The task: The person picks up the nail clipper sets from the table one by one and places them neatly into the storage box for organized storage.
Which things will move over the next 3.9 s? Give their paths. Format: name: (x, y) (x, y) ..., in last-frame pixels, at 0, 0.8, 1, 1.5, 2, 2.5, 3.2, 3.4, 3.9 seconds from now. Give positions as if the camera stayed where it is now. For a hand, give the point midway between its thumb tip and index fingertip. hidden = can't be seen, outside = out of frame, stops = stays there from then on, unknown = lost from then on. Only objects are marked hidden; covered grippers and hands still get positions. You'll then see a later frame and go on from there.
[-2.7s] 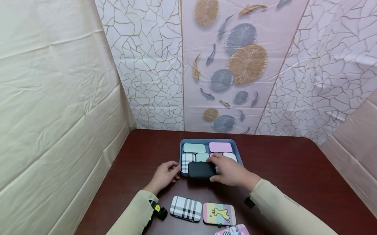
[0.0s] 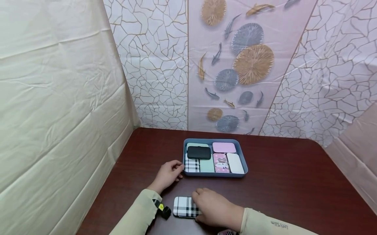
black and white plaid nail clipper case: (188, 207) (194, 186) (196, 181) (199, 166) stops
right hand: (199, 209) (204, 191) (206, 185) (209, 168) (206, 167) (208, 166) (224, 191) (228, 207) (227, 211)

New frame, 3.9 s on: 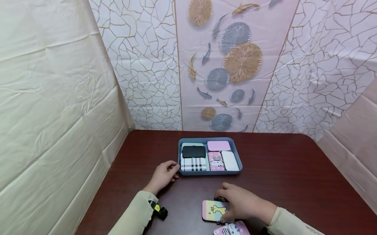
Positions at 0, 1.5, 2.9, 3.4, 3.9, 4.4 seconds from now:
yellow giraffe nail clipper case: (218, 211) (219, 198) (219, 150) stops
right hand: (221, 208) (225, 197) (226, 151) (226, 153) (230, 224) (231, 233)

